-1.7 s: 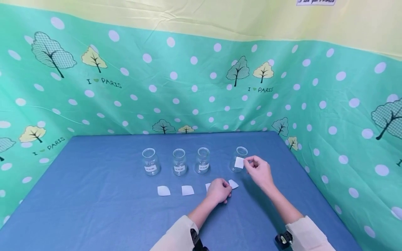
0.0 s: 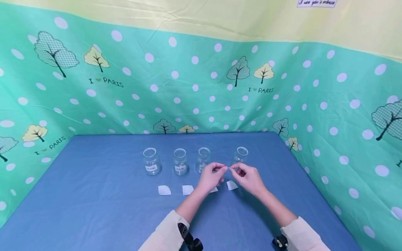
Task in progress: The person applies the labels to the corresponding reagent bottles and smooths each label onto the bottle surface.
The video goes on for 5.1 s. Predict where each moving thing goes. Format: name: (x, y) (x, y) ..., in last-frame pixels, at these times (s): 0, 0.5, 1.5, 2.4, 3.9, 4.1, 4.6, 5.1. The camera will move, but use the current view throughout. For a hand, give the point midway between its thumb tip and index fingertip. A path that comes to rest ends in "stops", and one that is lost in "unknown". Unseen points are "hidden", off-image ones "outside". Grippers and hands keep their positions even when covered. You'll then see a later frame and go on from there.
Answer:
white paper label with writing: (229, 168) (226, 169) (228, 166) (234, 168) (242, 166) stops
left hand: (225, 168) (223, 168) (222, 168) (228, 169) (236, 167) (237, 167) (236, 167) (233, 165)
right hand: (229, 171) (227, 173) (231, 167) (237, 170) (244, 168) stops

